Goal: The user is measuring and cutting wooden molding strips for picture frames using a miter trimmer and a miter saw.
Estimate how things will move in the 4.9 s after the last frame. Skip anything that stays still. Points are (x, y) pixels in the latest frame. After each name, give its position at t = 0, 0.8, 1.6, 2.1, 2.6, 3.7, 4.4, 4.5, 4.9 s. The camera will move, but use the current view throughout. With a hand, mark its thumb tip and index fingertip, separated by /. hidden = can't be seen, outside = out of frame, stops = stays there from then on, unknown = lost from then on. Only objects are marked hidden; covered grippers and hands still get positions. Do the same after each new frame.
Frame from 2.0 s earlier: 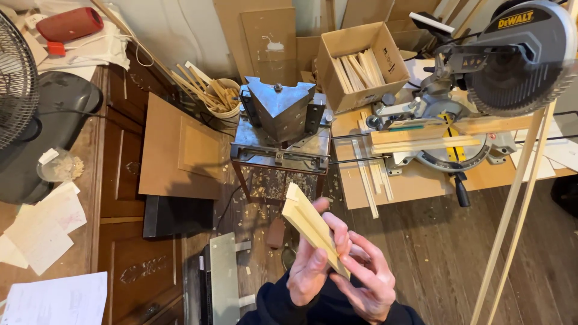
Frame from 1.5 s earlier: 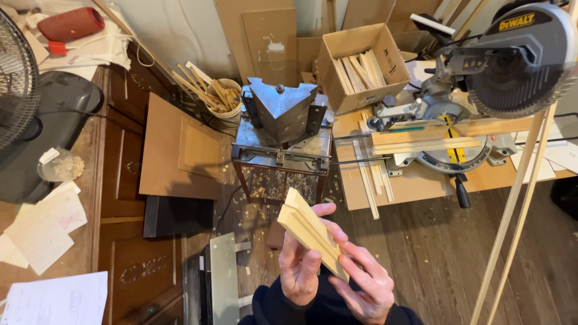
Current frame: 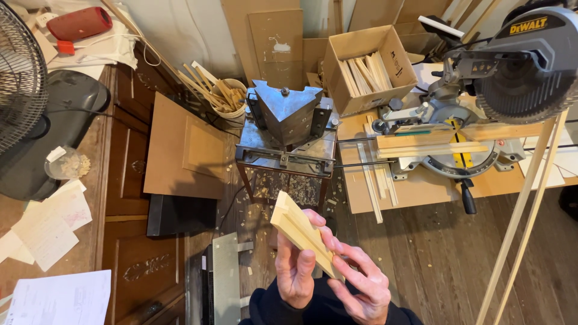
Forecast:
short mitered wooden strip: (302, 242) (299, 230) (304, 221) (307, 215) (332, 204) (307, 180) (270, 175) (267, 177) (265, 184)
long wooden molding strip: (316, 240) (314, 226) (322, 218) (323, 210) (354, 217) (371, 206) (377, 220) (376, 223) (370, 228)
teal pencil: (414, 133) (414, 133) (414, 133) (414, 133) (414, 133) (414, 133) (392, 238) (389, 244) (384, 253)
left hand: (307, 250)/(311, 220) (302, 237)/(305, 206) (273, 200)/(285, 172) (289, 198)/(296, 170) (359, 232)/(356, 205) (332, 188)/(327, 175) (306, 188)/(301, 170) (303, 191)/(296, 172) (306, 201)/(298, 179)
right hand: (329, 278)/(335, 256) (325, 270)/(334, 247) (330, 263)/(339, 242) (335, 258)/(341, 235) (360, 245)/(367, 217) (410, 162)/(412, 146) (386, 240)/(390, 227) (380, 246)/(382, 234) (371, 249)/(375, 243)

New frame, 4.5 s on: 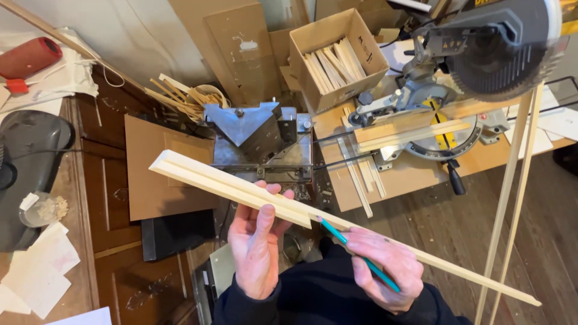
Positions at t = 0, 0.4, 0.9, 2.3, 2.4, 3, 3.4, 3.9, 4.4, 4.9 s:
short mitered wooden strip: (230, 195) (229, 205) (232, 205) (352, 159) (345, 159) (333, 153) stops
long wooden molding strip: (348, 227) (342, 235) (338, 230) (343, 224) (345, 234) (331, 251) (324, 247) (320, 217) (309, 167) (319, 164)
teal pencil: (359, 254) (351, 267) (355, 266) (372, 162) (362, 159) (353, 148) (368, 139) (370, 123) stops
left hand: (268, 207)/(261, 185) (270, 218)/(263, 192) (274, 217)/(265, 193) (314, 233)/(315, 222) (312, 237)/(309, 228) (306, 243)/(303, 237) (284, 237)/(279, 231) (225, 207)/(223, 202) (214, 184)/(214, 174) (234, 179)/(236, 167)
right hand: (354, 252)/(353, 241) (344, 258)/(346, 253) (350, 262)/(349, 255) (357, 178)/(363, 171) (350, 174)/(355, 169) (354, 169)/(352, 159) (374, 156)/(369, 149) (330, 222)/(322, 215) (311, 174)/(307, 166) (319, 168)/(315, 161)

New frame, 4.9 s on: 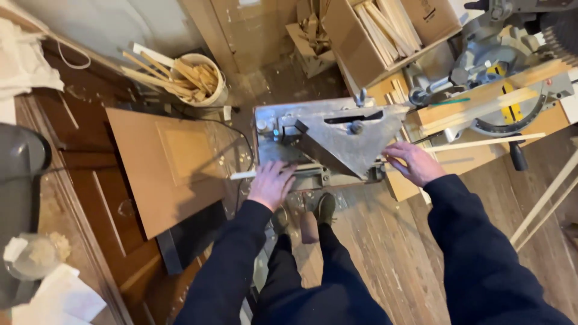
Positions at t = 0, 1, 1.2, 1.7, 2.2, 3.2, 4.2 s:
long wooden molding strip: (397, 155) (394, 151) (392, 151) (391, 148) (396, 150) (413, 156) (495, 104)
right hand: (388, 157)/(382, 149) (376, 181)/(376, 174) (371, 179)/(371, 169) (368, 177)/(368, 167) (371, 181)/(371, 173) (368, 171)/(362, 161) (435, 143)/(432, 141)

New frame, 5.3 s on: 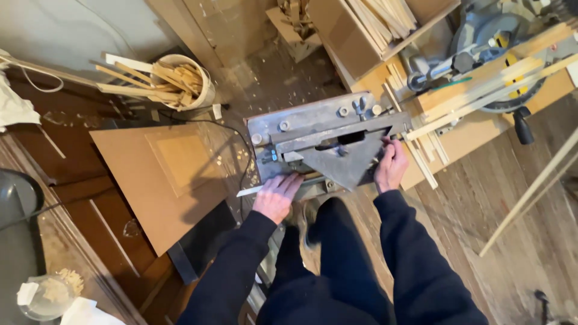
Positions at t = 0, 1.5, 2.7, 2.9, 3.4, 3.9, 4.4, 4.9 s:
short mitered wooden strip: (280, 184) (284, 188) (282, 188) (282, 188) (263, 203) (214, 272) (265, 190) (244, 197)
left hand: (289, 196)/(300, 176) (292, 200)/(303, 179) (288, 201)/(302, 181) (289, 200)/(302, 180) (279, 211)/(289, 196) (246, 280)/(254, 258) (283, 195)/(290, 183) (266, 201)/(268, 187)
right hand: (392, 149)/(388, 143) (393, 154)/(387, 148) (393, 152)/(388, 147) (394, 151)/(388, 146) (395, 153)/(390, 146) (394, 153)/(389, 145) (394, 151)/(390, 146) (400, 160)/(391, 159)

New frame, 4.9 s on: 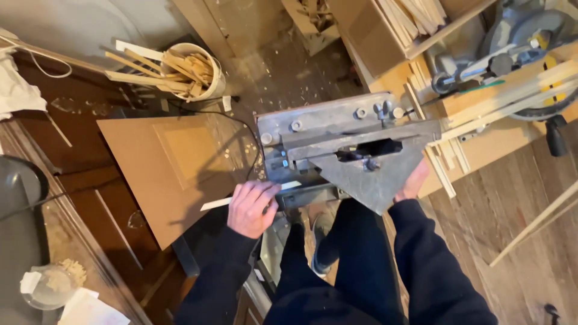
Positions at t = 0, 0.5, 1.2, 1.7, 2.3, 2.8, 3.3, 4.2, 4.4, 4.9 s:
short mitered wooden strip: (431, 142) (431, 142) (431, 142) (431, 142) (431, 142) (431, 142) (421, 165) (567, 163) (473, 299) (448, 151)
short mitered wooden strip: (251, 195) (284, 192) (285, 191) (287, 191) (286, 185) (277, 191) (275, 189) (355, 200) (413, 262) (447, 147)
left hand: (273, 199)/(277, 186) (309, 196)/(308, 184) (312, 194)/(309, 182) (311, 194)/(311, 183) (309, 190)/(312, 179) (304, 189)/(300, 180) (286, 189)/(286, 179) (348, 178)/(365, 135) (406, 208)/(427, 162) (425, 152)/(439, 92)
right hand: (414, 158)/(404, 156) (404, 153)/(400, 149) (408, 155)/(402, 151) (409, 154)/(403, 150) (408, 155)/(404, 148) (430, 161)/(445, 158) (411, 171)/(410, 163) (509, 201)/(518, 177) (541, 218)/(556, 205) (468, 164)/(501, 127)

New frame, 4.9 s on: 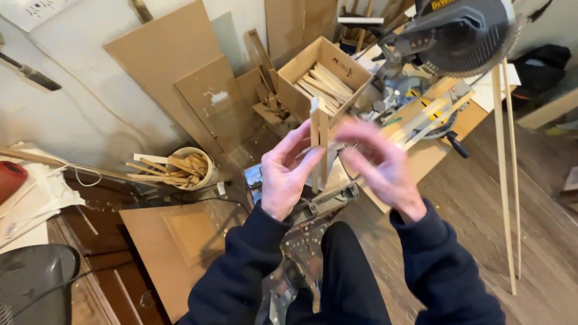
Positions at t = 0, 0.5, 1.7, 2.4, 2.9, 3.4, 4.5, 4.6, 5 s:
short mitered wooden strip: (323, 144) (332, 148) (346, 128) (351, 98) (374, 126) (391, 158) (403, 179) (416, 182) (443, 245)
long wooden molding strip: (429, 129) (429, 129) (429, 129) (429, 129) (429, 129) (429, 129) (433, 152) (426, 166) (438, 258)
short mitered wooden strip: (314, 140) (326, 146) (340, 126) (342, 97) (369, 121) (323, 91) stops
left hand: (320, 151)/(314, 120) (325, 161)/(327, 138) (343, 137)/(337, 118) (350, 119)/(335, 82) unknown
right hand: (346, 152)/(346, 127) (328, 165)/(329, 150) (335, 159)/(337, 140) (344, 144)/(343, 120) (375, 127)/(373, 127) (396, 186)/(390, 175) (417, 175)/(405, 168) (422, 180)/(408, 170) (430, 264)/(417, 241)

